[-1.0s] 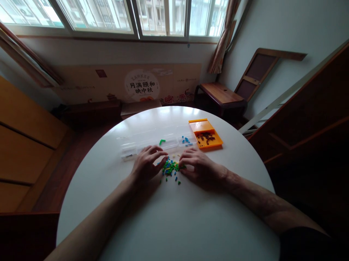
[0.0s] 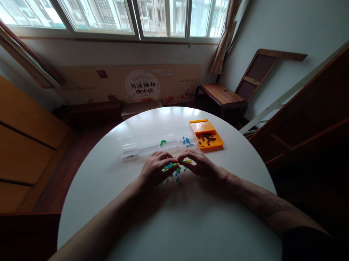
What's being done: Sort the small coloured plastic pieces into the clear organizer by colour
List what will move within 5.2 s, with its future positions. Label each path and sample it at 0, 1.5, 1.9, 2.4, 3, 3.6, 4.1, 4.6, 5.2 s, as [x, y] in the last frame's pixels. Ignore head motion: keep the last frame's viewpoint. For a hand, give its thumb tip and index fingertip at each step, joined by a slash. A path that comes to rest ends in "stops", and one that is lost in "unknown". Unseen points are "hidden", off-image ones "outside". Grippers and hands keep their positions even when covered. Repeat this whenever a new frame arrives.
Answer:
small green plastic piece: hidden hidden [178, 161] [169, 149] hidden hidden hidden hidden hidden
left hand: [178, 166]/[178, 164] [169, 157]/[170, 156] [177, 165]/[179, 162] [167, 151]/[168, 151] [176, 164]/[177, 162] [177, 164]/[177, 164] [174, 159]/[174, 159] [163, 150]/[164, 147] [170, 159]/[172, 156]
right hand: [181, 165]/[178, 162] [183, 163]/[183, 164] [179, 165]/[180, 163] [183, 157]/[183, 157] [181, 166]/[181, 165] [180, 166]/[180, 165] [183, 162]/[183, 162] [190, 164]/[189, 164] [187, 161]/[185, 162]

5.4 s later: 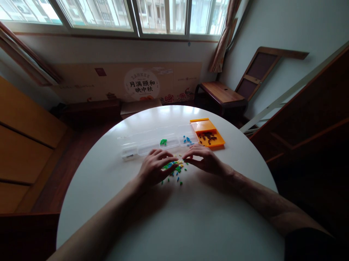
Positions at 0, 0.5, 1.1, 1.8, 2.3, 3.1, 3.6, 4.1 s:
small green plastic piece: hidden [180, 162] [162, 145] hidden hidden hidden hidden hidden
left hand: [177, 165]/[178, 161] [179, 164]/[179, 162] [161, 146]/[161, 145] [176, 165]/[176, 161] [175, 161]/[176, 161] [164, 150]/[165, 149] [172, 174]/[172, 172] [173, 174]/[175, 175]
right hand: [185, 162]/[183, 161] [182, 165]/[180, 164] [188, 164]/[189, 163] [184, 162]/[185, 163] [182, 163]/[183, 162] [183, 168]/[181, 169] [181, 167]/[181, 167] [193, 140]/[193, 139]

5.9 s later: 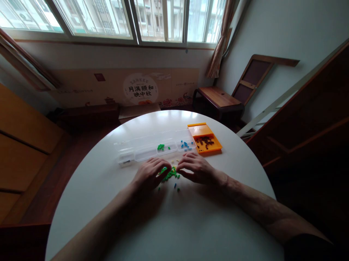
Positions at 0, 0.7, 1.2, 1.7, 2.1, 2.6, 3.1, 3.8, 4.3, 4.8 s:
left hand: [169, 169]/[170, 170] [174, 171]/[172, 170] [174, 172]/[173, 173] [161, 170]/[162, 170] [156, 172]/[158, 171] [158, 171]/[158, 171] [174, 175]/[173, 176] [156, 170]/[156, 171] [157, 170]/[157, 171] [175, 176]/[173, 177]
right hand: [178, 172]/[177, 172] [179, 171]/[177, 167] [179, 173]/[177, 172] [193, 146]/[192, 142] [188, 156]/[185, 153] [186, 160]/[184, 159] [177, 175]/[176, 172] [192, 146]/[192, 143] [184, 159]/[182, 158] [176, 177]/[176, 175]

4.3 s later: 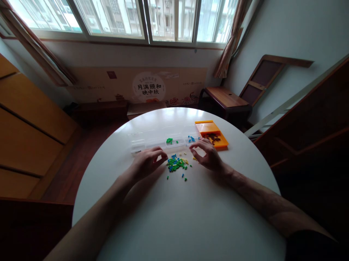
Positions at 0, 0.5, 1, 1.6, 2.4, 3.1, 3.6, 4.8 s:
small blue plastic piece: [183, 175] [183, 175] [183, 175] [186, 172] [191, 167] [197, 139] hidden hidden
left hand: [167, 158]/[166, 160] [184, 164]/[182, 165] [183, 176]/[183, 173] [182, 165]/[184, 166] [173, 162]/[174, 163] [169, 169]/[170, 166] [171, 166]/[171, 167] [181, 156]/[180, 157]
right hand: [192, 150]/[190, 150] [184, 166]/[184, 164] [196, 141]/[196, 139] [185, 164]/[184, 161] [197, 194]/[199, 188] [199, 138]/[200, 136] [196, 145]/[194, 144] [197, 141]/[197, 134]

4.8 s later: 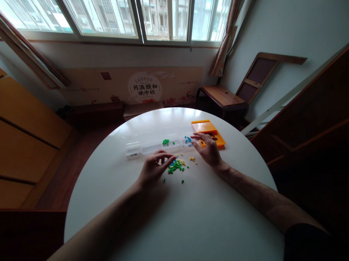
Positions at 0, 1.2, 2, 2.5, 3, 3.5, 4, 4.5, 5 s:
small blue plastic piece: hidden hidden [178, 160] [189, 147] [194, 138] hidden hidden hidden hidden
small blue plastic piece: hidden hidden hidden hidden hidden hidden [182, 158] [191, 141] hidden
left hand: [176, 158]/[176, 159] [167, 159]/[168, 158] [161, 166]/[164, 164] [159, 166]/[162, 165] [159, 165]/[162, 165] [172, 160]/[172, 160] [177, 162]/[177, 164] [168, 162]/[170, 162] [168, 166]/[170, 166]
right hand: [193, 142]/[193, 134] [191, 145]/[190, 143] [183, 164]/[180, 166] [190, 147]/[190, 146] [196, 138]/[198, 135] [181, 165]/[180, 160] [182, 161]/[182, 160] [194, 141]/[193, 137] [191, 148]/[188, 146]

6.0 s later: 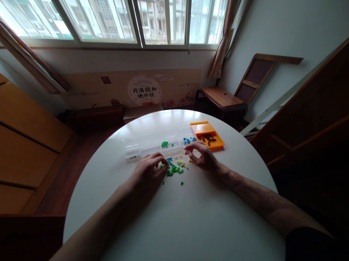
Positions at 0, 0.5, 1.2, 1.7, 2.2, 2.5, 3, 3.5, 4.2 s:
small blue plastic piece: hidden hidden hidden hidden [173, 162] [177, 166] [189, 143] hidden hidden
left hand: [167, 166]/[167, 167] [177, 169]/[175, 171] [168, 166]/[168, 165] [167, 166]/[168, 167] [172, 165]/[172, 166] [177, 168]/[176, 169] [169, 164]/[169, 164] [169, 167]/[173, 168] [168, 165]/[168, 167]
right hand: [188, 152]/[185, 150] [178, 171]/[177, 169] [194, 140]/[196, 135] [192, 145]/[191, 143] [181, 166]/[180, 162] [180, 168]/[178, 168] [190, 144]/[190, 143] [189, 149]/[187, 149] [187, 154]/[185, 154]

